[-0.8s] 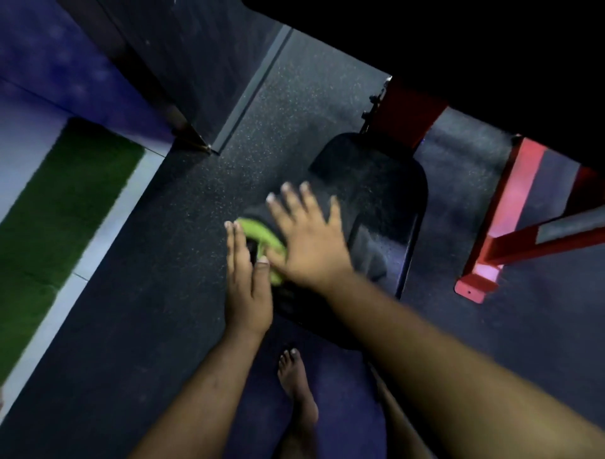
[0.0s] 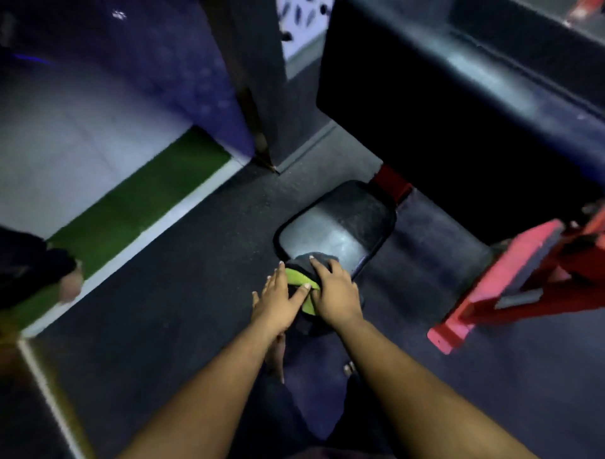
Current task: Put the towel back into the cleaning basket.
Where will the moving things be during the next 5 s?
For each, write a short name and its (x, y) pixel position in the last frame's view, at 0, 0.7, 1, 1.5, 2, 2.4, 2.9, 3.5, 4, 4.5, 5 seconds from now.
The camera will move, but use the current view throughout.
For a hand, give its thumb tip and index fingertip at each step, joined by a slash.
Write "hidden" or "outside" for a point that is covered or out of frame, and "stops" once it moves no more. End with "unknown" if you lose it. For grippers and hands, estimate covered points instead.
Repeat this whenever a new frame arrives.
green and dark gray towel: (306, 284) outside outside hidden hidden hidden hidden hidden hidden hidden hidden
left hand: (306, 284)/(280, 263) outside outside unknown
right hand: (313, 289)/(313, 255) outside outside unknown

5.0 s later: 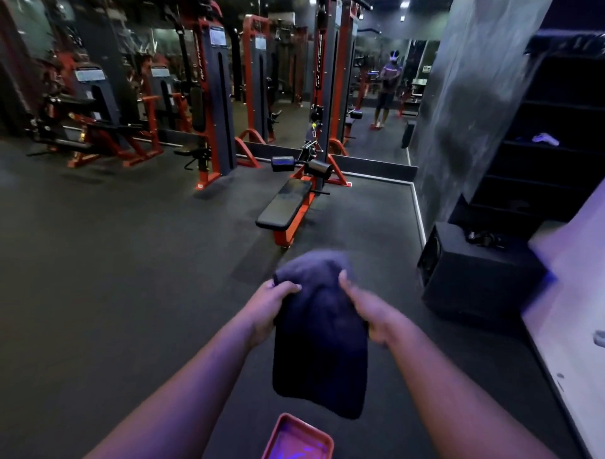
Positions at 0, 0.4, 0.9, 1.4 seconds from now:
green and dark gray towel: (320, 333) (319, 319) (304, 358) (298, 419)
left hand: (301, 292)/(307, 286) (300, 290)/(281, 295) (279, 349)/(284, 339) (282, 414)/(283, 411)
right hand: (335, 278)/(323, 294) (343, 305)/(356, 298) (323, 358)/(327, 350) (318, 419)/(314, 416)

